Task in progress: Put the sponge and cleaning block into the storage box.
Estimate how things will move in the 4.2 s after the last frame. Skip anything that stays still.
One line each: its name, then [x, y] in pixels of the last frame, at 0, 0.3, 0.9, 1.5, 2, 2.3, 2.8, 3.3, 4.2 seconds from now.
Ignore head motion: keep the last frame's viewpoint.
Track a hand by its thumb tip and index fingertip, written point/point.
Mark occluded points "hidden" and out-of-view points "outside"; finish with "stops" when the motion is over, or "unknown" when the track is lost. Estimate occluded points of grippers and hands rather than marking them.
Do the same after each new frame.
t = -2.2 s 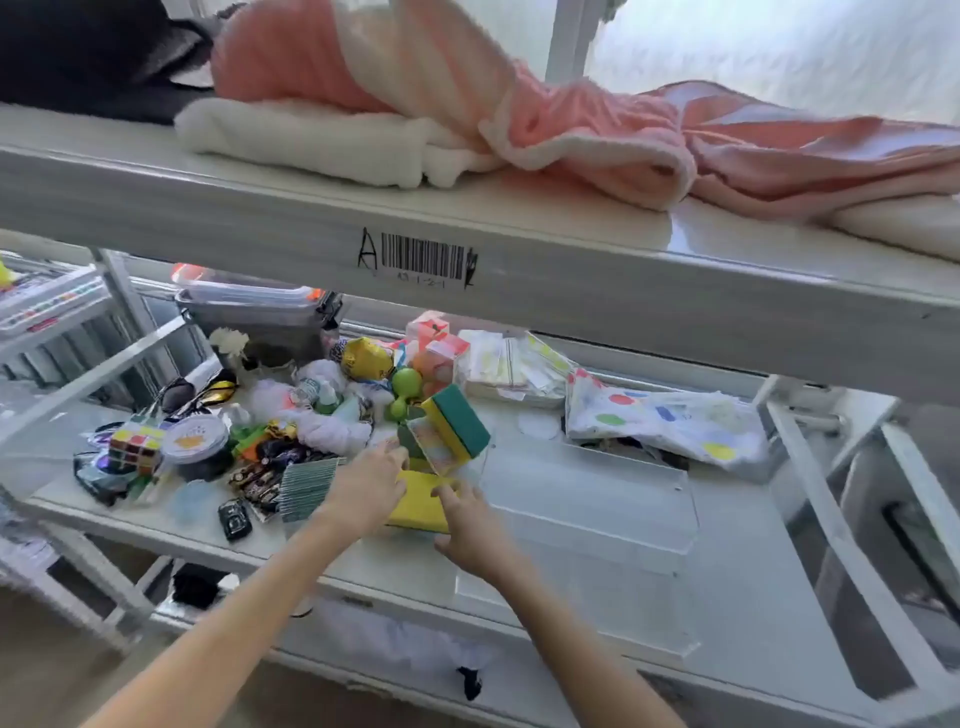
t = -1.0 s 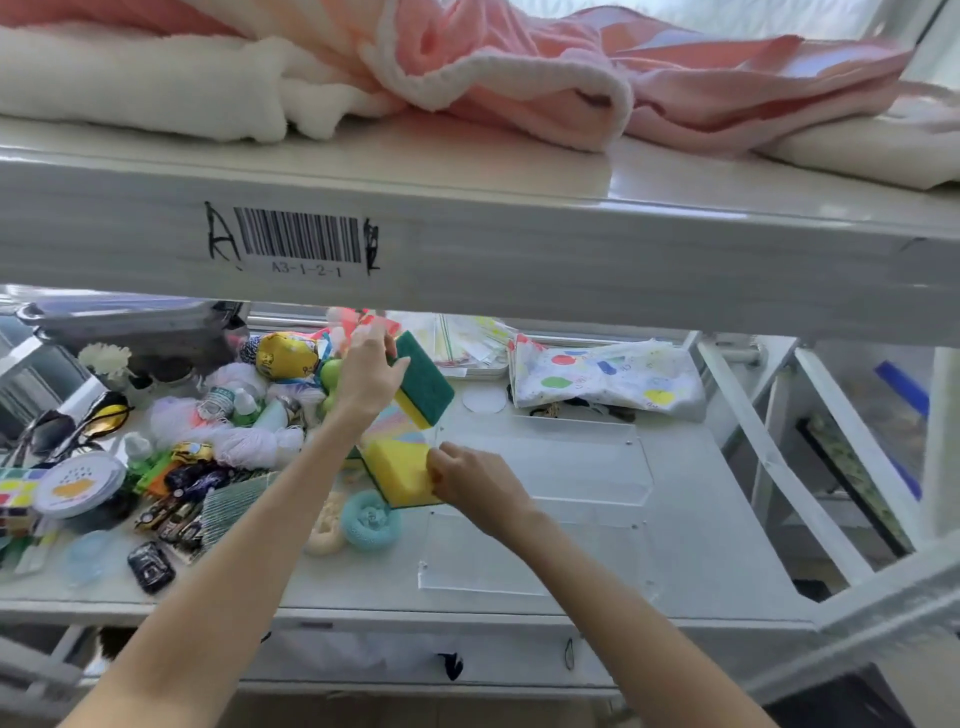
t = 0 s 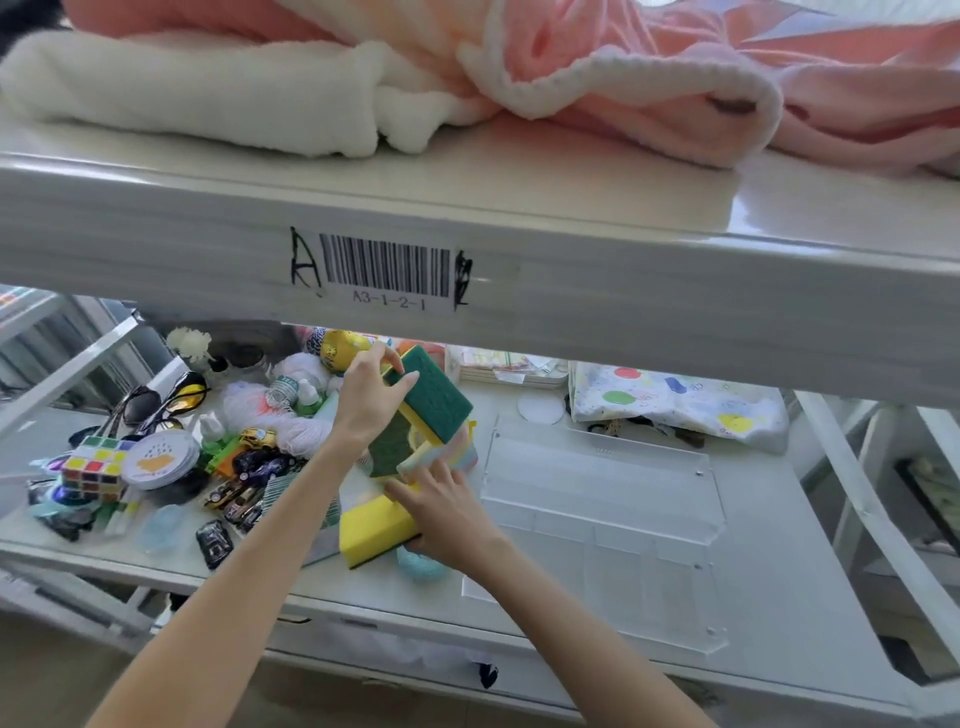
rectangular yellow sponge with green backing: [381, 527] [541, 461] [663, 493] [627, 492] [627, 492] [627, 492] [627, 492] hidden hidden
rectangular green-topped scouring sponge: [430, 395] [502, 391] [558, 465] [540, 464] stops
wavy green and yellow sponge: [389, 446] [389, 446] [389, 446] [390, 445] [391, 445] [380, 439] [416, 440] [486, 469] [504, 546]
rainbow striped cleaning pad: [444, 455] [444, 455] [444, 455] [444, 455] [420, 477] [396, 436] [592, 445] [632, 481] [625, 476]
left hand: [416, 370]/[398, 372] [478, 361]/[459, 382] [537, 443]/[518, 432] [411, 424]/[404, 406] [398, 453]/[393, 403] [382, 434]/[377, 404] [410, 431]/[396, 402] [470, 464]/[456, 434] [499, 532]/[470, 498]
right hand: [413, 536]/[394, 481] [564, 477]/[555, 427] [658, 495]/[653, 465] [519, 436]/[511, 412] [447, 466]/[415, 430] [429, 434]/[421, 410] [613, 469]/[605, 444] [606, 481]/[624, 484] [616, 476]/[621, 475]

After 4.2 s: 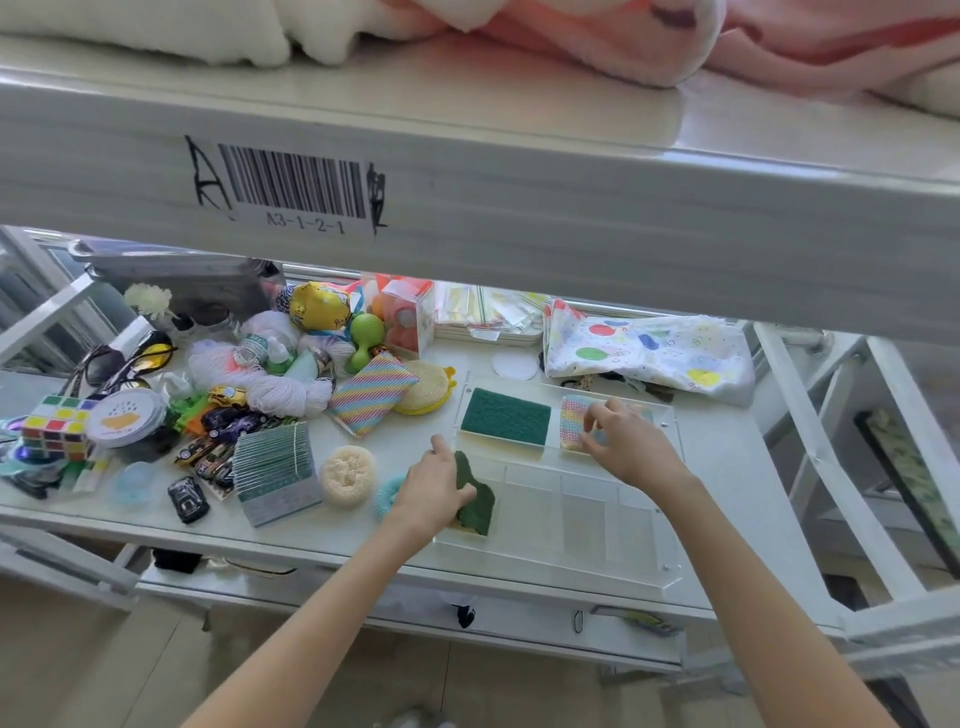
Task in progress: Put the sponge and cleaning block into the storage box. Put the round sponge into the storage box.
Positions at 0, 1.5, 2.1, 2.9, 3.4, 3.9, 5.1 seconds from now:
rainbow striped cleaning pad: [588, 425] [609, 429] stops
diagonally striped rainbow cleaning pad: [372, 393] [372, 393] [346, 397] [349, 370] [639, 410] [668, 496] [501, 406]
round turquoise mesh scrubber: [391, 495] [365, 472] [379, 487] [362, 449] [558, 482] [555, 502] [603, 525]
left hand: [469, 482]/[441, 451] [369, 510]/[375, 450] [379, 523]/[389, 465] [369, 486]/[376, 424] [557, 518]/[563, 446] [561, 539]/[554, 465] [547, 504]/[543, 476]
right hand: [582, 427]/[588, 426] [427, 416]/[431, 416] [398, 403]/[370, 378] [382, 398]/[370, 333] [598, 460]/[623, 367] [627, 539]/[619, 436] [487, 447]/[482, 371]

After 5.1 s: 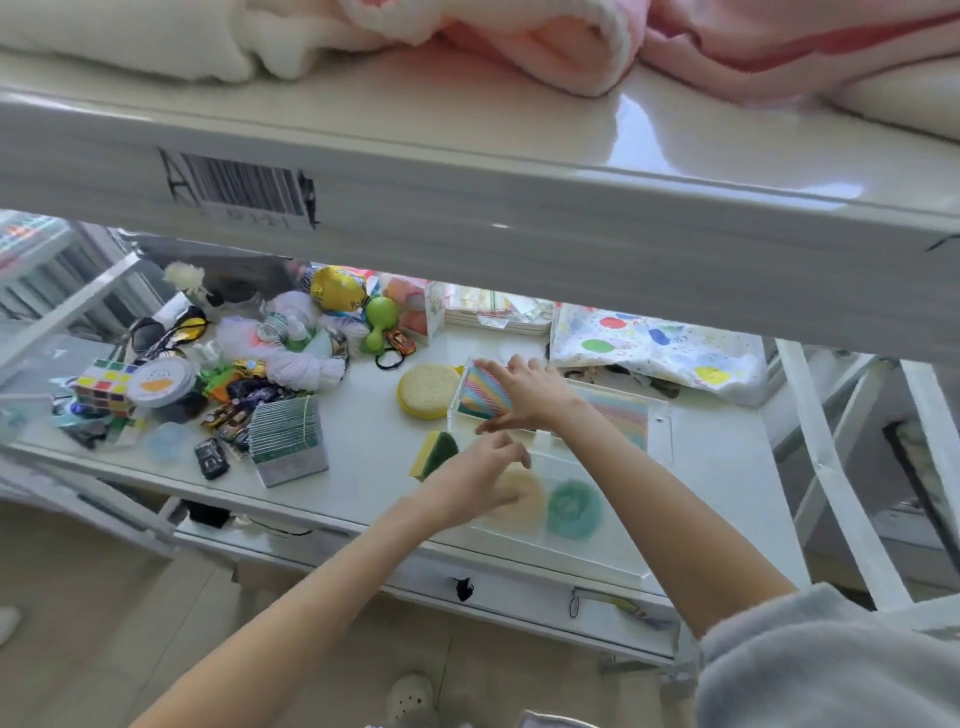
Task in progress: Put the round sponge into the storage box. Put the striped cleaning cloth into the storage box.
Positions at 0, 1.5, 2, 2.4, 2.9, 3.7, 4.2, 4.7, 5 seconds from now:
rainbow striped cleaning pad: [615, 419] [615, 419] [615, 419] [615, 419] [590, 413] [594, 372] [491, 390] [515, 393] [530, 377]
diagonally striped rainbow cleaning pad: [487, 390] [506, 398] [506, 398] [506, 398] [519, 400] [519, 400] [493, 408] [509, 415] [517, 406]
round yellow sponge: [429, 390] [659, 503] [652, 523] [637, 516] stops
left hand: [526, 486]/[526, 460] [665, 554]/[669, 452] [647, 550]/[658, 491] [559, 444]/[565, 421] [511, 416]/[522, 394] [504, 417]/[511, 390] [484, 405]/[491, 374] [492, 409]/[495, 383] [506, 403]/[513, 375]
right hand: [477, 429]/[479, 356] [679, 432]/[684, 411] [660, 438]/[661, 417] [619, 430]/[618, 406] [590, 439]/[598, 409] [634, 385]/[619, 374] [514, 401]/[500, 366] [524, 391]/[547, 378] [549, 376]/[565, 355]

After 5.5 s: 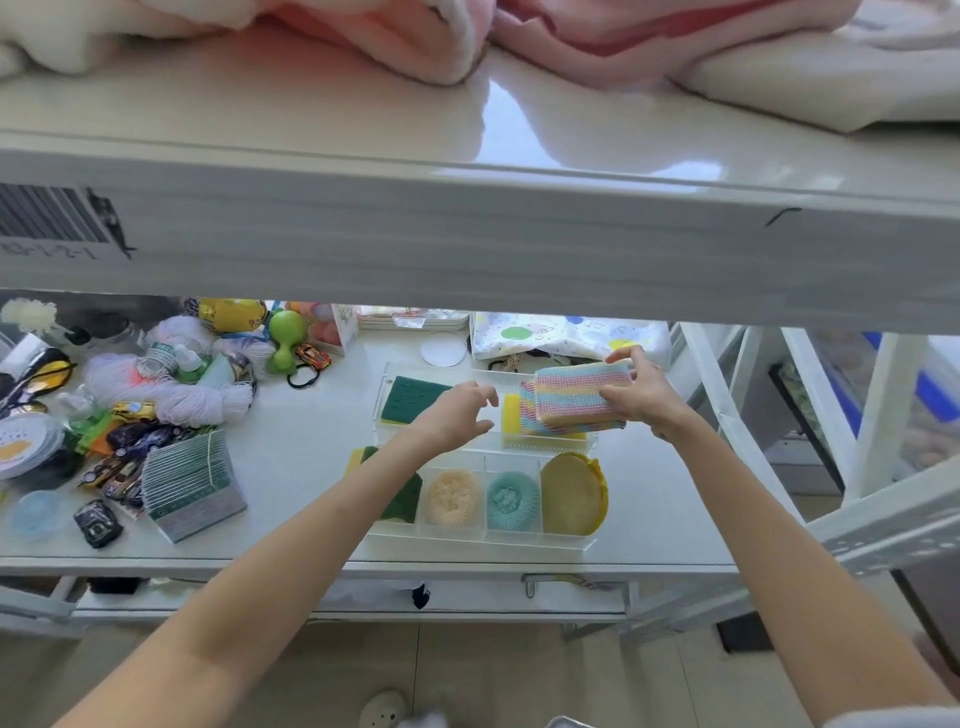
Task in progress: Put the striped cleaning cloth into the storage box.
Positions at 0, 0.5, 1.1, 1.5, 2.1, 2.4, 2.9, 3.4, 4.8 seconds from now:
rectangular yellow sponge with green backing: [514, 416] [524, 411] [524, 408] [448, 391] [431, 396] [437, 395] stops
rainbow striped cleaning pad: [582, 392] [591, 404] [565, 431] [565, 399] [528, 405] [527, 406] [518, 410] stops
diagonally striped rainbow cleaning pad: [550, 413] [550, 409] [543, 432] [542, 408] hidden hidden hidden hidden hidden
left hand: [492, 419]/[493, 402] [512, 435]/[524, 393] [514, 431]/[523, 392] [413, 410]/[427, 368] [401, 408]/[423, 374] [409, 412]/[428, 379] [421, 417]/[435, 378] [437, 419]/[459, 380] [440, 415]/[444, 384]
right hand: [599, 388]/[605, 363] [609, 409]/[592, 377] [553, 457]/[570, 390] [563, 380]/[555, 374] [520, 388]/[506, 365] [526, 394]/[505, 365] [526, 414]/[509, 391] [515, 428]/[502, 398] [523, 417]/[512, 398]

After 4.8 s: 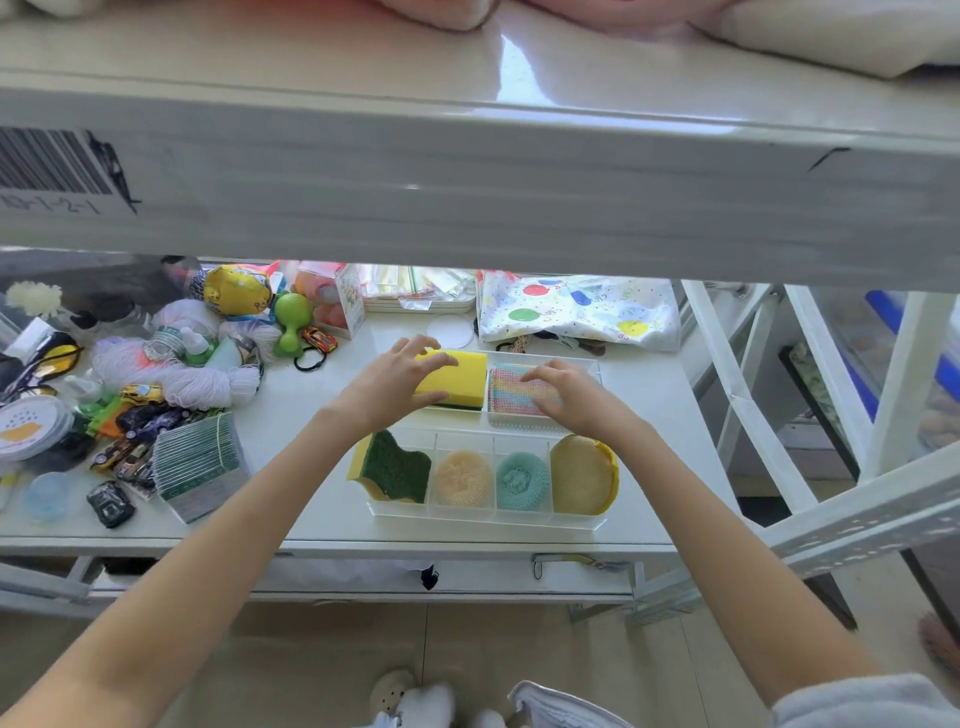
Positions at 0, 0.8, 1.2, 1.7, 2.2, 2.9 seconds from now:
wavy green and yellow sponge: [390, 467] [391, 466] [402, 467] [417, 461] [427, 463] [408, 463]
left hand: [449, 395]/[452, 364] [393, 462]/[397, 436] [471, 472]/[453, 454] [454, 472]/[447, 441] [442, 462]/[442, 431] [451, 488]/[479, 469]
right hand: [533, 397]/[521, 379] [586, 479]/[592, 449] [582, 479]/[590, 447] [592, 482]/[593, 454] [582, 503]/[583, 480] [538, 504]/[521, 485]

